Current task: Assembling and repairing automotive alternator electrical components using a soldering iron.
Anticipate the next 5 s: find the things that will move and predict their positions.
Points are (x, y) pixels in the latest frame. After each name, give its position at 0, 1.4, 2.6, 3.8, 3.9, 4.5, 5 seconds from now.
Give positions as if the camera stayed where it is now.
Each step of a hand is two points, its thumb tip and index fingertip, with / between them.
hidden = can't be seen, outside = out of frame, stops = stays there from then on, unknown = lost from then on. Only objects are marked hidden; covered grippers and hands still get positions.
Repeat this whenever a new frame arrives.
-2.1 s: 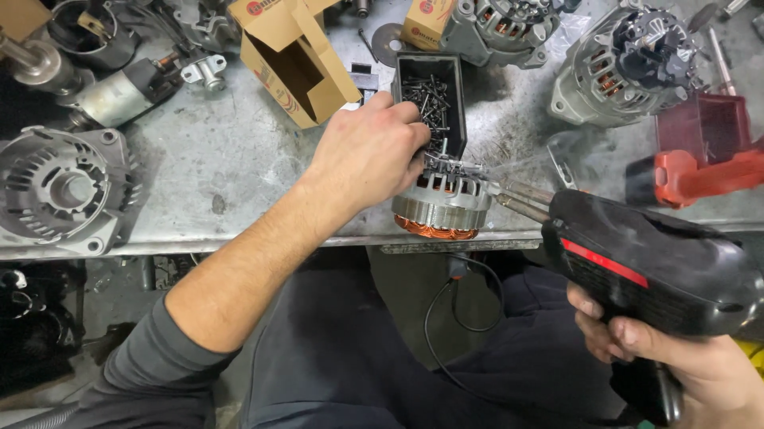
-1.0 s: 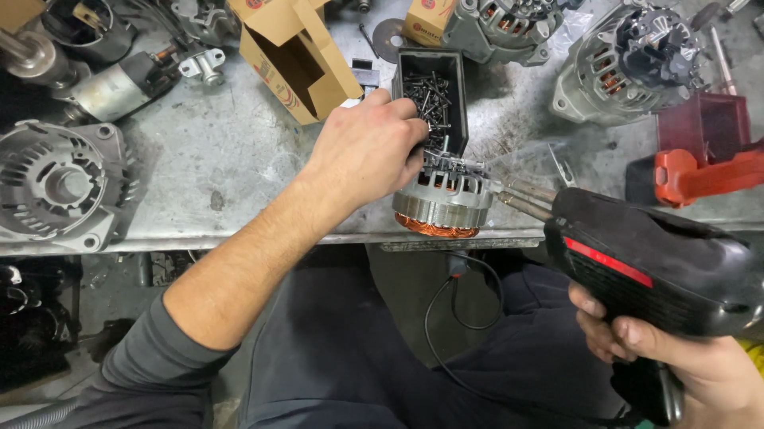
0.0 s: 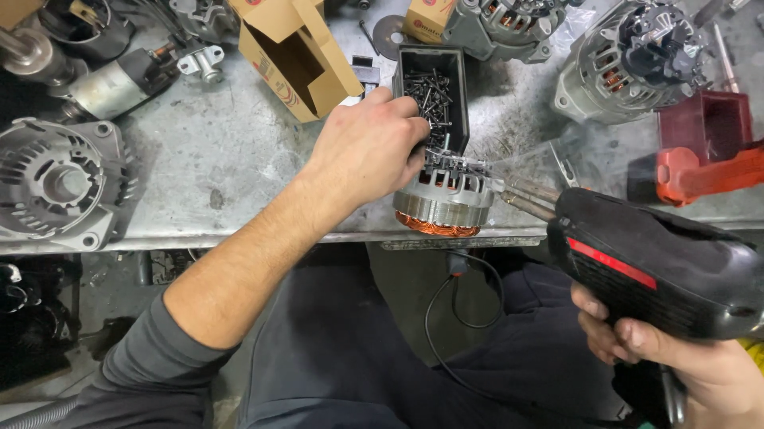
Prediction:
black soldering gun: (658, 265) (666, 267) (689, 232) (718, 229) (716, 227) (698, 221) (703, 217)
alternator housing with copper stator: (443, 199) (443, 199) (443, 199) (423, 197) (425, 200) (431, 207) (417, 194)
blue solder wire spool: (351, 102) (351, 105) hidden (273, 191) stops
left hand: (414, 155)/(407, 144) (410, 153)/(404, 143) (300, 177)/(292, 166) (430, 204)/(376, 151) (428, 209)/(379, 154) (416, 198)/(382, 157) (373, 174)/(369, 150)
right hand: (620, 333)/(588, 274) (636, 325)/(587, 260) (669, 287)/(607, 223) (704, 276)/(634, 221) (701, 274)/(631, 218) (691, 264)/(623, 207) (694, 261)/(628, 208)

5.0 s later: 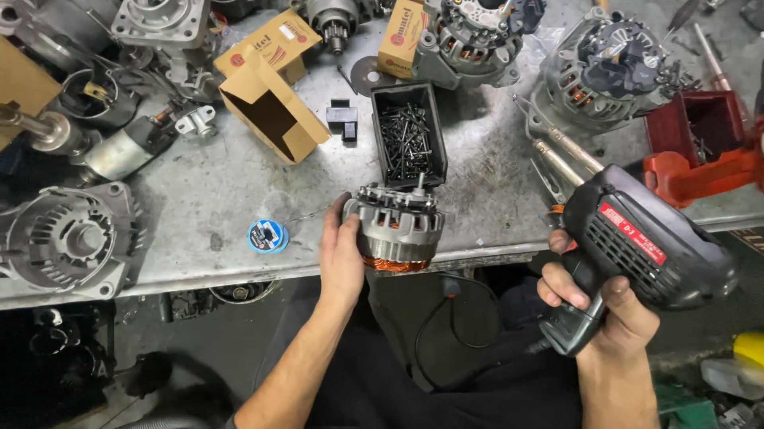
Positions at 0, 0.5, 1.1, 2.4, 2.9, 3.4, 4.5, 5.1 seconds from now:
black soldering gun: (636, 242) (630, 242) (626, 242) (651, 310) (760, 399) outside outside (632, 327)
alternator housing with copper stator: (398, 229) (400, 221) (411, 230) (427, 233) (421, 238) stops
left hand: (350, 218)/(347, 194) (369, 201)/(349, 180) (379, 215)/(367, 198) (434, 264)/(401, 197) (431, 290)/(405, 243) (411, 311)/(398, 281) (400, 342)/(395, 330) (435, 418)/(435, 398)
right hand: (629, 285)/(575, 235) (623, 284)/(571, 240) (622, 290)/(569, 241) (641, 376)/(588, 296) outside/(644, 329) outside/(680, 399) outside (533, 329)/(736, 336)

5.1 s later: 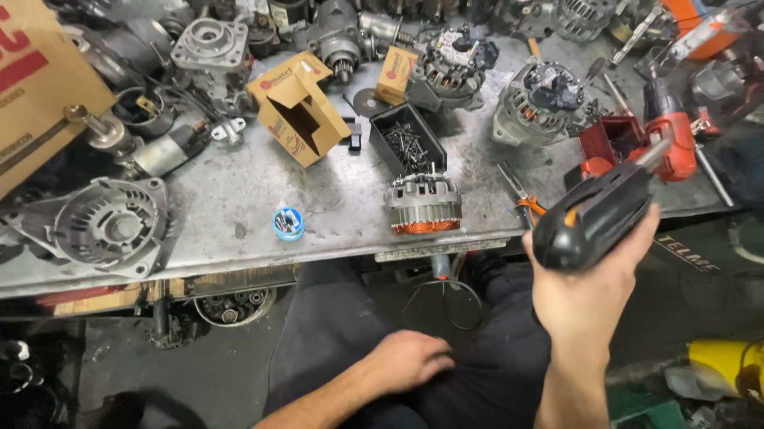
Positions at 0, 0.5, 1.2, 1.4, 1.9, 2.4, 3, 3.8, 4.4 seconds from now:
black soldering gun: (593, 217) (595, 199) (622, 202) (604, 210) (537, 204) (530, 204) (525, 205) (605, 215) (590, 211)
alternator housing with copper stator: (424, 205) (424, 205) (424, 205) (424, 205) (424, 205) (439, 211) (410, 219) (432, 219) (435, 218)
left hand: (451, 365)/(448, 354) (422, 260)/(411, 245) (504, 320)/(489, 280) (495, 346)/(489, 330) (461, 294)/(454, 282) (455, 201)/(394, 172) (386, 200)/(376, 193) (417, 202)/(395, 189) (410, 197)/(397, 188)
right hand: (529, 240)/(651, 204) (554, 216)/(566, 184) (651, 245)/(573, 184) (594, 240)/(557, 203) (506, 219)/(590, 189) (492, 223)/(574, 187) (480, 225)/(555, 186) (610, 238)/(568, 195) (588, 229)/(551, 209)

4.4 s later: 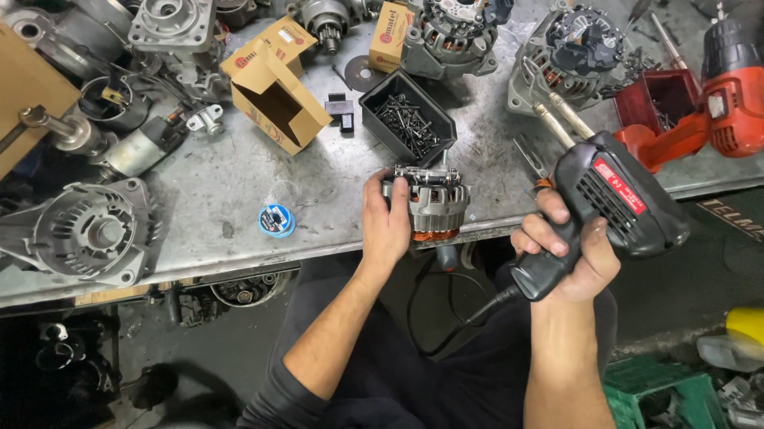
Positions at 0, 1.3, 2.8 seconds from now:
black soldering gun: (612, 199) (590, 186) (659, 203)
alternator housing with copper stator: (430, 204) (438, 190) (434, 193)
left hand: (399, 181)/(386, 170) (429, 168)/(397, 154) (386, 197)/(366, 180)
right hand: (608, 222)/(563, 195) (525, 203)/(644, 177) (695, 262)/(599, 162)

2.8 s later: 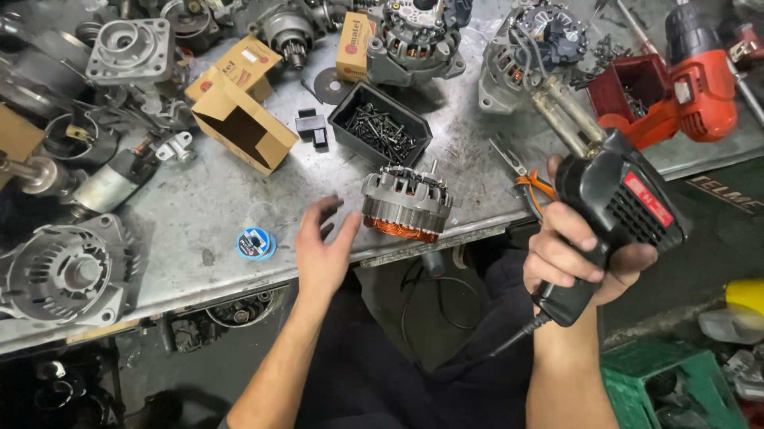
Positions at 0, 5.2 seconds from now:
black soldering gun: (615, 203) outside
left hand: (357, 214)/(338, 198) (438, 337)/(426, 328)
right hand: (654, 259)/(555, 165) outside

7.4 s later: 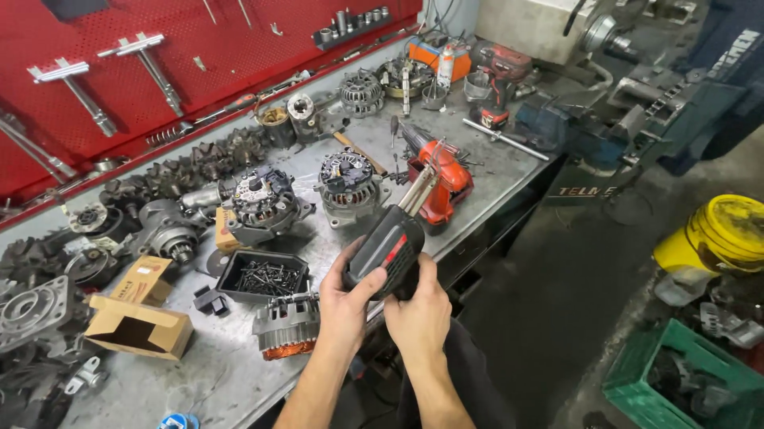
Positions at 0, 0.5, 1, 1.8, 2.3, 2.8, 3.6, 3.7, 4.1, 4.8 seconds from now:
black soldering gun: (388, 250) (413, 258) (532, 287) (505, 291) (495, 292) (509, 291) (516, 266) (528, 248) (582, 239) (578, 269)
left hand: (382, 273)/(366, 240) (361, 278)/(367, 249) (343, 402)/(335, 400) (342, 396)/(348, 400) (331, 382)/(348, 382) (331, 382)/(345, 386) (330, 386)/(348, 388) (332, 391)/(350, 388) (338, 398)/(353, 389) (342, 395)/(356, 389)
right hand: (388, 286)/(422, 251) (400, 285)/(422, 259) (513, 306)/(487, 291) (487, 313)/(463, 297) (516, 339)/(486, 318) (474, 296)/(483, 278) (487, 265)/(494, 261) (494, 254)/(507, 248) (542, 256)/(566, 247) (540, 280)/(556, 275)

